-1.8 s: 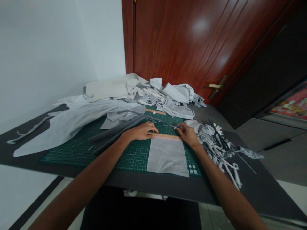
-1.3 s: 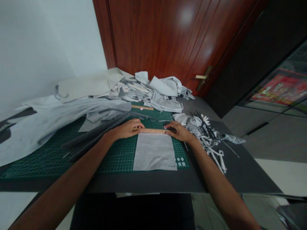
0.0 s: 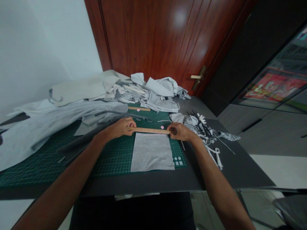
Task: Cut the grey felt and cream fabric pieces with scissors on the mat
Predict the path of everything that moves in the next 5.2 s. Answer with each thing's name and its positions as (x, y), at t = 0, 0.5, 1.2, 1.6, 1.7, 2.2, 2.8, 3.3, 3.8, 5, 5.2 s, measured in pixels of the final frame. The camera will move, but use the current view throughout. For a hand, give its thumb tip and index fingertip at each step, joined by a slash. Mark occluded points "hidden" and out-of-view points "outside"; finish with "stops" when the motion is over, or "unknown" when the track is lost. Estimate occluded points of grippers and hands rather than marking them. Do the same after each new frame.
left hand: (133, 131)/(134, 130) (133, 135)/(135, 132) (133, 136)/(134, 134) (140, 134)/(137, 134) (141, 135)/(139, 134) (138, 136)/(140, 134) (139, 137)/(140, 135) (140, 135)/(140, 135) (140, 136)/(140, 135) (141, 135)/(143, 135) (145, 134)/(146, 136)
right hand: (172, 135)/(167, 132) (172, 137)/(168, 134) (172, 136)/(169, 134) (172, 136)/(169, 135) (173, 137)/(169, 134) (172, 136)/(168, 134) (172, 137)/(168, 134) (169, 134)/(168, 134) (163, 129)/(161, 127) (163, 131)/(160, 132) (163, 130)/(160, 132)

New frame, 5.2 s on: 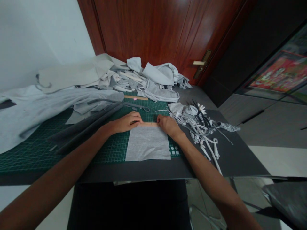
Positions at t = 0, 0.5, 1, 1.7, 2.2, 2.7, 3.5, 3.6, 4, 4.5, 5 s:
pink tailor's chalk: (160, 117) (160, 117) (160, 117) (156, 121) (152, 125) (151, 125) (155, 125) (156, 125) (159, 125) (161, 126) (164, 126)
right hand: (160, 121)/(157, 122) (164, 115)/(164, 113) (159, 117)/(160, 116) (159, 118)/(158, 119) (152, 126)/(152, 126) (152, 126)/(152, 127) (156, 126)/(156, 127) (157, 126)/(157, 127) (160, 127)/(160, 127) (161, 127)/(162, 127) (165, 127)/(166, 127)

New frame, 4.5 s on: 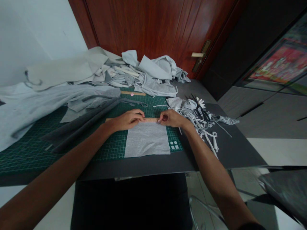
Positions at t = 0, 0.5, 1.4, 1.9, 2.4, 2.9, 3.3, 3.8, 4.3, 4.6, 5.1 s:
pink tailor's chalk: (159, 121) (162, 121) (159, 119) (151, 120) (151, 121) (159, 121) (165, 120) (163, 119) (151, 117) (150, 117) (148, 117)
right hand: (160, 123)/(160, 123) (163, 123)/(164, 123) (159, 121)/(160, 121) (152, 122)/(154, 123) (153, 124)/(154, 123) (159, 123)/(161, 123) (165, 123)/(167, 123) (163, 121)/(166, 120) (150, 117)/(155, 118) (149, 118)/(152, 119) (147, 119)/(150, 120)

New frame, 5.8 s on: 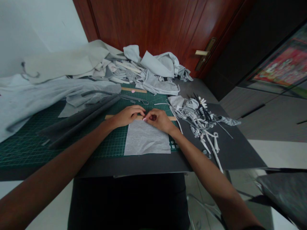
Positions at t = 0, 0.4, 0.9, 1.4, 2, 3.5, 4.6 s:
pink tailor's chalk: (144, 119) (145, 119) (152, 119) (158, 119) (149, 119) (157, 119) (148, 118)
right hand: (145, 120)/(145, 120) (146, 120)/(147, 121) (154, 121)/(153, 121) (159, 121)/(160, 122) (150, 120)/(151, 121) (159, 122)/(159, 122) (148, 119)/(151, 120)

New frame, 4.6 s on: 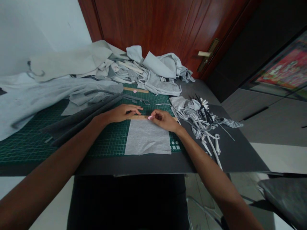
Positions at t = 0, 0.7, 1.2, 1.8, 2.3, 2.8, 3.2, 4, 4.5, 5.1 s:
pink tailor's chalk: (150, 118) (142, 119) (141, 119) (150, 119) (153, 119) (147, 119) (142, 120) (151, 120) (152, 119) (148, 120)
right hand: (149, 118)/(152, 120) (142, 120)/(144, 121) (142, 120)/(143, 121) (151, 121)/(152, 122) (153, 121)/(156, 122) (148, 121)/(150, 122) (143, 120)/(144, 121) (151, 121)/(153, 122) (152, 120)/(154, 122) (149, 121)/(149, 121)

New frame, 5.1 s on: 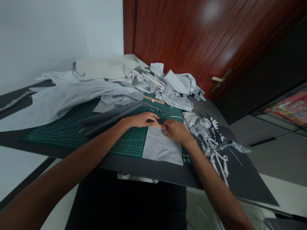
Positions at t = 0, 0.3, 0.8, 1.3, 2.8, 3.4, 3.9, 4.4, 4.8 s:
pink tailor's chalk: (164, 128) (160, 128) (163, 128) (162, 127) (154, 126) (161, 128) (154, 126) (156, 127) (157, 125)
right hand: (165, 129)/(164, 129) (161, 129)/(160, 129) (164, 129)/(164, 129) (164, 128)/(162, 128) (154, 127)/(154, 127) (161, 128)/(161, 129) (154, 127)/(154, 128) (156, 127)/(156, 128) (157, 125)/(157, 126)

